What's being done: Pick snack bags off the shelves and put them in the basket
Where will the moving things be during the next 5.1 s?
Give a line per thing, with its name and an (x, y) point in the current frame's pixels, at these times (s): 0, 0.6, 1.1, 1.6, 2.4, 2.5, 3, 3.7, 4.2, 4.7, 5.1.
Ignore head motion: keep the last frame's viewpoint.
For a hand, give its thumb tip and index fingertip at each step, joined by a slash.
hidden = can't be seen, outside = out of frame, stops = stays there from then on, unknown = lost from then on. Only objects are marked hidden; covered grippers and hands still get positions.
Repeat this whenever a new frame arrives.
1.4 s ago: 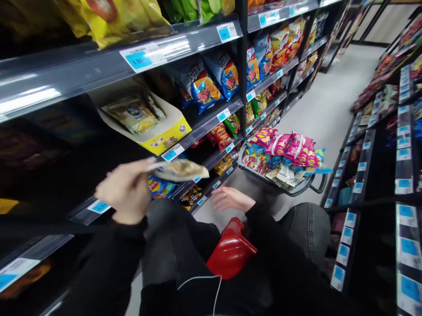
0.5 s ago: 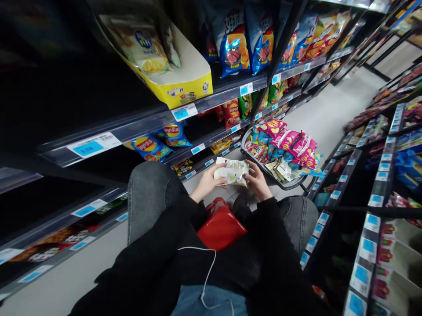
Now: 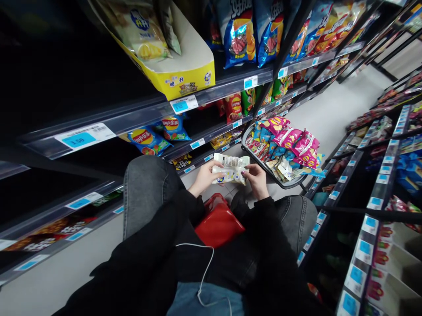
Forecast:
white and yellow snack packet: (231, 169) (231, 172) (229, 174) (228, 176) (229, 176) (230, 175) (226, 180) (227, 174) (229, 173) (228, 182) (234, 174)
left hand: (227, 175)/(223, 168) (225, 176)/(224, 169) (222, 176)/(221, 171) (225, 178)/(227, 172) (225, 178)/(229, 177) (225, 176)/(228, 176) (222, 170)/(218, 171) (230, 180)/(220, 157) (228, 177)/(230, 168) (228, 173)/(227, 174) (229, 176)/(230, 169)
right hand: (242, 172)/(245, 169) (244, 173)/(245, 172) (241, 176)/(240, 174) (240, 179)/(237, 174) (240, 177)/(235, 179) (241, 176)/(235, 178) (235, 188)/(232, 188) (237, 170)/(238, 169) (237, 173)/(238, 165) (236, 176)/(233, 166) (242, 170)/(242, 173)

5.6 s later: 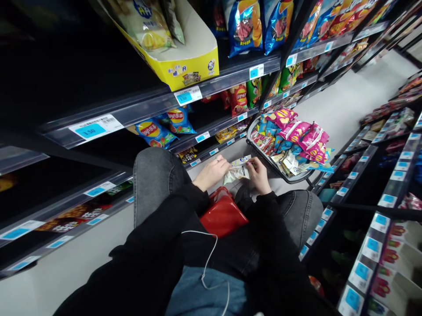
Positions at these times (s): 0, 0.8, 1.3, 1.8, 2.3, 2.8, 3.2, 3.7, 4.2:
right hand: (248, 163)/(247, 165) (249, 163)/(249, 165) (251, 163)/(250, 164) (252, 161)/(252, 162) (253, 161)/(253, 164) (252, 161)/(253, 166) (253, 162)/(255, 166) (250, 162)/(254, 159) (253, 166)/(254, 168)

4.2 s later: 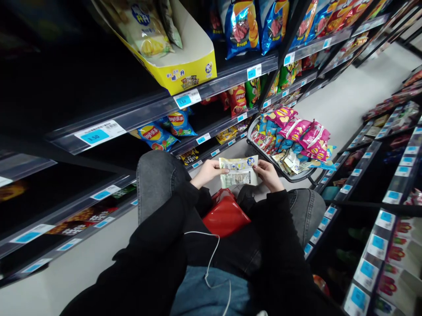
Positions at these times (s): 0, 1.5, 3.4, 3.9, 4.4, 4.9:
white and yellow snack packet: (238, 172) (237, 161) hidden (263, 141) stops
white and yellow snack packet: (140, 23) (140, 23) (135, 3) (154, 26) (141, 29) (242, 159)
left hand: (231, 172)/(228, 170) (226, 161)/(218, 167) (138, 23)/(139, 23) (157, 21)/(148, 10) (138, 42)/(114, 41) (236, 160)/(226, 157)

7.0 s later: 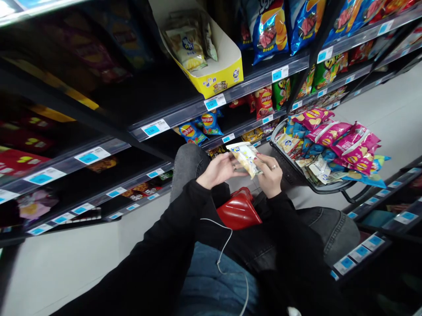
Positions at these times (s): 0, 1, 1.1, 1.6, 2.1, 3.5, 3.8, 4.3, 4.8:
white and yellow snack packet: (245, 159) (245, 173) (253, 158) (251, 159) (250, 159) (255, 164) (254, 164) (259, 168) (252, 167)
left hand: (235, 154)/(243, 153) (242, 165)/(242, 152) (243, 165)/(238, 146) (238, 161)/(237, 153) (236, 158)/(237, 158) (238, 163)/(240, 162) (236, 160)/(236, 161) (241, 159)/(235, 164) (238, 161)/(230, 152)
right hand: (257, 166)/(250, 163) (257, 163)/(258, 155) (264, 159)/(267, 150) (262, 164)/(261, 156) (266, 158)/(264, 160) (271, 157)/(273, 155) (271, 157)/(273, 154) (275, 158)/(274, 154) (267, 160)/(269, 167)

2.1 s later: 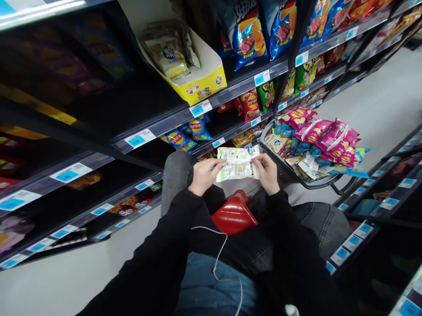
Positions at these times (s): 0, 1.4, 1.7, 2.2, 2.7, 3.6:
white and yellow snack packet: (237, 163) (243, 167) (242, 167) (247, 171) (241, 171) (244, 165)
left hand: (225, 163)/(226, 163) (227, 168)/(229, 166) (224, 164)/(225, 166) (229, 164)/(224, 169) (226, 166)/(218, 157) (224, 166)/(227, 165)
right hand: (254, 160)/(253, 162) (258, 159)/(261, 156) (258, 159)/(260, 156) (262, 160)/(261, 156) (255, 163)/(258, 168) (261, 164)/(258, 166)

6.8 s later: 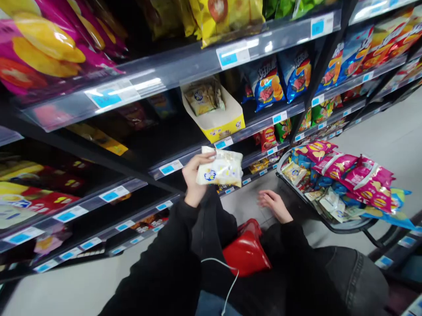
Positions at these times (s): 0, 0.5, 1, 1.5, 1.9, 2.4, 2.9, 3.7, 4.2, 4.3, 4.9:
white and yellow snack packet: (220, 167) (247, 202) (247, 223) (259, 203) (254, 202) (254, 206) (253, 208) (252, 216) (257, 217) (258, 212) (255, 208)
left hand: (214, 164)/(212, 163) (234, 200)/(240, 194) (244, 219)/(247, 198) (248, 208)/(249, 200) (240, 202)/(232, 183) (248, 212)/(244, 194) (243, 207)/(245, 199) (240, 212)/(239, 212) (244, 211)/(248, 204) (245, 209)/(246, 195) (244, 210)/(244, 198)
right hand: (264, 196)/(260, 195) (260, 207)/(263, 189) (265, 210)/(263, 197) (267, 201)/(268, 196) (265, 208)/(266, 195) (267, 207)/(264, 200) (266, 205)/(264, 207) (263, 209)/(264, 212) (268, 206)/(272, 211) (271, 204)/(273, 208) (271, 210)/(270, 200)

